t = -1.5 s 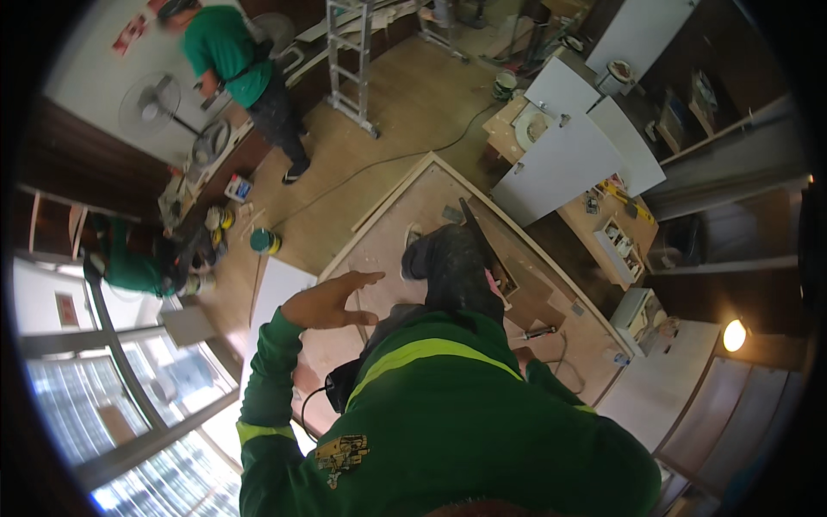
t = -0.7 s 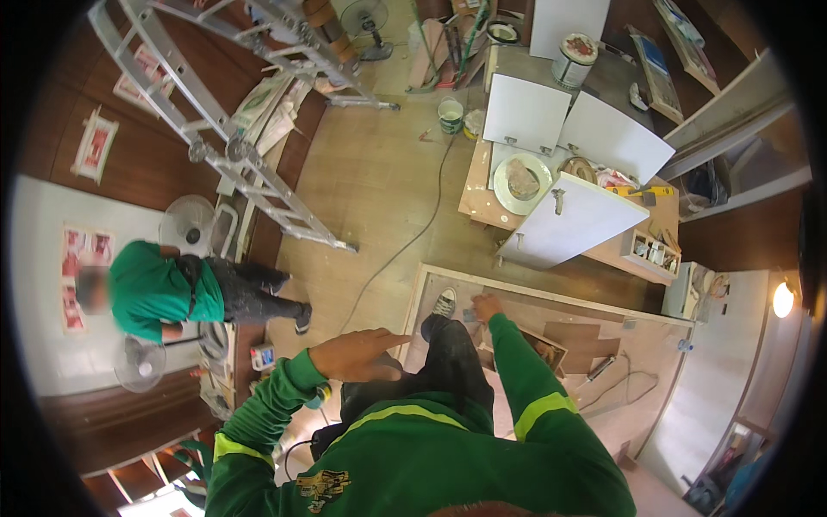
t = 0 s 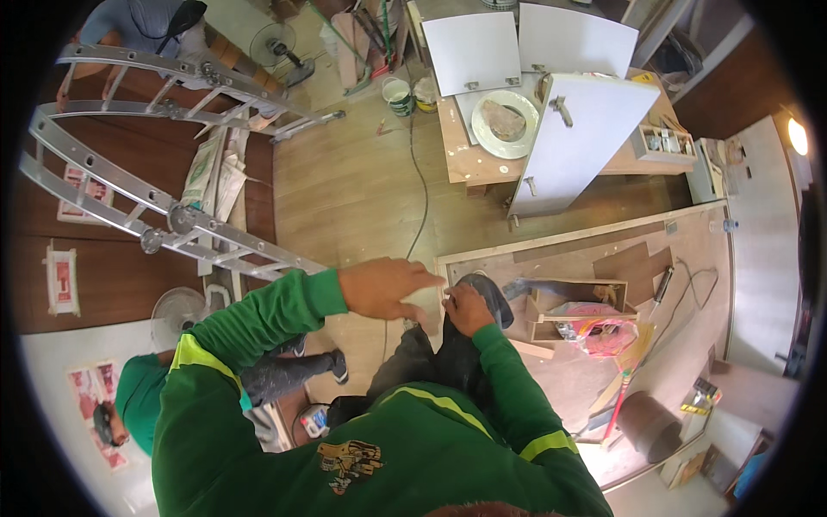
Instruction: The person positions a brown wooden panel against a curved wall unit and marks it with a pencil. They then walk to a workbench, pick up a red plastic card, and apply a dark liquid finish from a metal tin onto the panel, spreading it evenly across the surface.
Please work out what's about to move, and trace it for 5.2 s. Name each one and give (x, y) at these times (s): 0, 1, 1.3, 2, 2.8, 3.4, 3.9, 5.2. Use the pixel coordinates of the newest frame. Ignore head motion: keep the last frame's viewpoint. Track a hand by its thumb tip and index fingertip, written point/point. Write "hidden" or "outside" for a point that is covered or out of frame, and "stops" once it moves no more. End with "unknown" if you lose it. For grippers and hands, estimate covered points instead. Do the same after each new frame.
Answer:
left hand: (423, 321)/(439, 280) (277, 358)/(268, 332) (245, 290)/(240, 266) (263, 148)/(266, 140) (305, 198)/(316, 201) (301, 154)/(305, 160) (336, 125)/(339, 127) (343, 126)/(338, 128)
right hand: (447, 300)/(448, 291) (433, 281)/(436, 288) (464, 300)/(468, 306) (465, 214)/(466, 218) (418, 195)/(420, 201) (421, 197)/(422, 204) (408, 94)/(414, 97) (469, 103)/(473, 103)

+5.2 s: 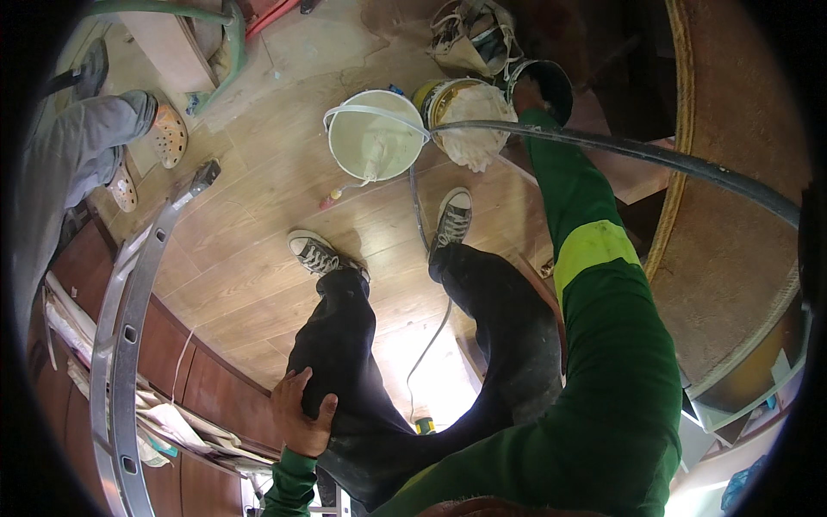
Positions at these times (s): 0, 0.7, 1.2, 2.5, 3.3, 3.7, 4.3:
red plastic card: hidden (526, 167) (529, 436) (498, 438) (441, 446) (481, 453) outside
white rag: (474, 125) (474, 125) (474, 125) (474, 125) (448, 115) (501, 270) outside
left hand: (337, 396)/(307, 373) (369, 411)/(349, 378) (477, 493)/(466, 452) (471, 477)/(463, 466) (453, 116)/(446, 117) (459, 216)/(462, 210) (583, 504)/(580, 489)
right hand: (513, 92)/(515, 88) (532, 181)/(533, 177) (539, 447)/(530, 438) (491, 456)/(481, 426) (454, 449)/(440, 439) (491, 456)/(483, 443) outside/(569, 512)

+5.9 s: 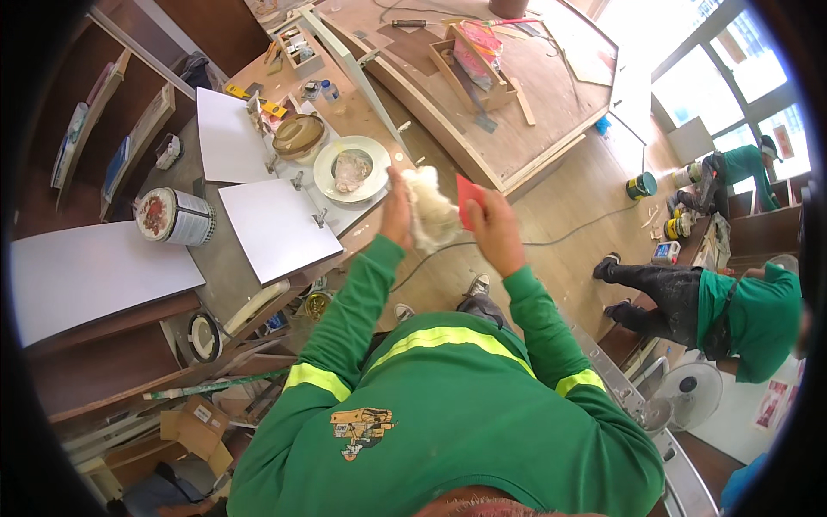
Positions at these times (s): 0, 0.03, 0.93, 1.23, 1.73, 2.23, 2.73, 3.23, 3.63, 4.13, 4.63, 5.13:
red plastic card: (469, 200) (459, 198) (516, 222) (506, 251) (504, 250) (481, 243) (487, 248) (489, 260) (478, 257) (438, 248) (437, 248) (439, 303)
white rag: (430, 208) (437, 206) (505, 278) (506, 329) (514, 334) (504, 326) (492, 317) (477, 335) (426, 363) (405, 346) (405, 305) (362, 314)
left hand: (383, 167)/(423, 177) (389, 170)/(433, 177) (477, 210)/(503, 218) (498, 242)/(513, 241) (507, 273)/(510, 246) (499, 262)/(497, 236) (493, 264)/(492, 237) (490, 277)/(489, 256) (481, 273)/(480, 250) (434, 264)/(426, 248) (390, 271)/(416, 267) (363, 305)/(370, 299)
right hand: (467, 205)/(473, 190) (458, 212)/(465, 194) (517, 236)/(517, 218) (504, 286)/(507, 267) (502, 243)/(518, 246) (487, 226)/(496, 227) (496, 237)/(494, 234) (507, 232)/(503, 233) (496, 242)/(492, 242) (469, 249)/(467, 227) (424, 271)/(428, 238) (438, 313)/(442, 306)

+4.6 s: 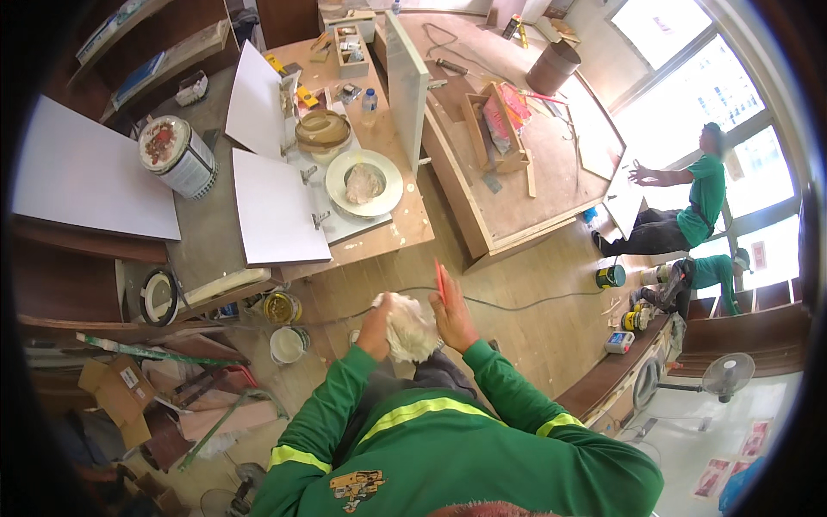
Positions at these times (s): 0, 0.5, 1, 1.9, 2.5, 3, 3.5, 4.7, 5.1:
red plastic card: (441, 282) (414, 337) (493, 350) (516, 370) (622, 280) (652, 182) (613, 152) (645, 70) (646, 67)
white rag: (410, 327) (333, 328) (279, 306) (319, 314) hidden hidden hidden hidden hidden
left hand: (385, 292)/(409, 296) (329, 319)/(338, 315) (268, 305)/(273, 306) (418, 329)/(401, 333) (500, 258)/(478, 255) (578, 154)/(568, 145) (648, 45)/(643, 43) (555, 47)/(546, 45) (584, 32)/(571, 33)
right hand: (423, 301)/(433, 270) (412, 347)/(415, 340) (487, 353)/(490, 359) (515, 368)/(510, 366) (626, 277)/(623, 277) (653, 182)/(651, 180) (615, 149)/(613, 152) (647, 69)/(645, 72) (647, 65)/(645, 68)

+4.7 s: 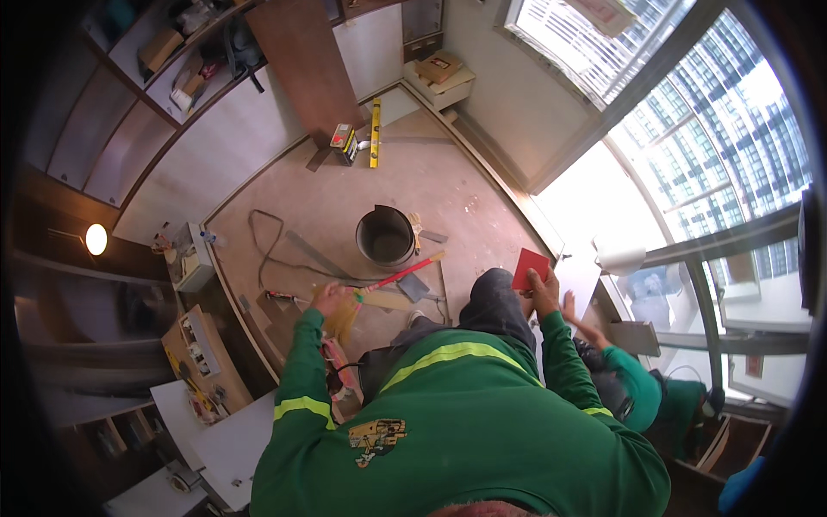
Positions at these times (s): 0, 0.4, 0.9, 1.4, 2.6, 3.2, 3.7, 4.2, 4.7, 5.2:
red plastic card: (530, 270) (569, 192) (557, 106) (523, 63) (442, 1) hidden hidden hidden (479, 33) (453, 56)
thin brown wood-grain panel: hidden hidden hidden hidden outside outside outside outside (451, 10) (432, 58)
left hand: (346, 296)/(341, 283) (385, 237)/(375, 233) (455, 154)/(441, 153) (449, 135)/(435, 136) (464, 168)/(454, 173) (469, 173)/(461, 183) (460, 148)/(449, 154) (475, 127)/(462, 133) (461, 82)/(447, 80) (466, 84)/(446, 74)
right hand: (534, 270)/(535, 266) (570, 188)/(568, 190) (558, 103)/(556, 107) (523, 60)/(523, 64) (445, 3)/outside outside unknown

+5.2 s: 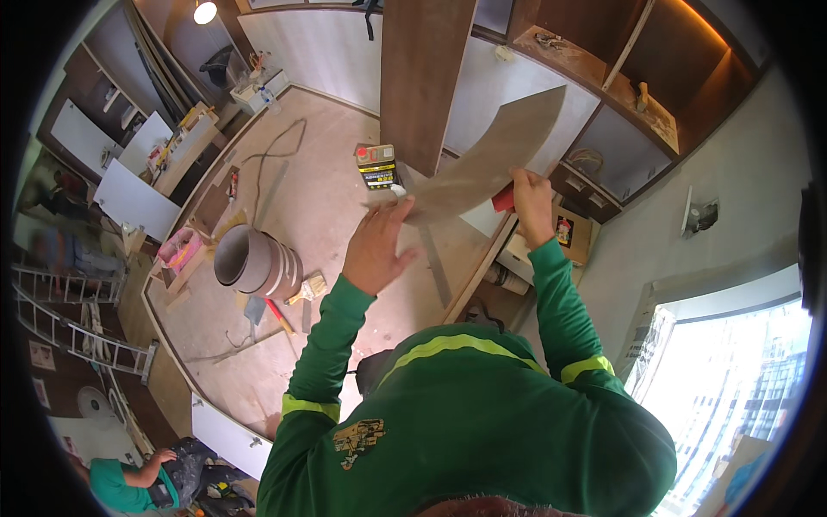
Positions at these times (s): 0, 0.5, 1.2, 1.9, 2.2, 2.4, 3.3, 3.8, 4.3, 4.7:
red plastic card: (505, 198) (488, 193) (519, 225) (517, 296) (511, 308) (506, 298) (509, 312) (509, 285) (356, 274) (356, 274)
thin brown wood-grain panel: (481, 165) (389, 209) (404, 168) (445, 243) (446, 283) (427, 298) stops
black and yellow metal tin with red cap: (376, 167) (376, 167) (376, 167) (376, 167) (376, 167) (376, 167) (374, 174) (342, 191) (337, 272) (335, 286)
left hand: (418, 250)/(401, 196) (320, 178)/(326, 170) (277, 178)/(279, 161) (413, 286)/(429, 277) (421, 338)/(428, 331) (406, 351)/(408, 347) (371, 153)/(367, 164) (342, 207)/(315, 192) (350, 296)/(320, 272) (351, 296)/(322, 288)
right hand: (514, 169)/(507, 187) (507, 162)/(494, 185) (537, 212)/(519, 214) (521, 279)/(517, 289) (506, 292)/(507, 300) (503, 284)/(502, 291) (510, 299)/(506, 297) (502, 263)/(501, 269) (342, 271)/(341, 252) (337, 272)/(334, 264)

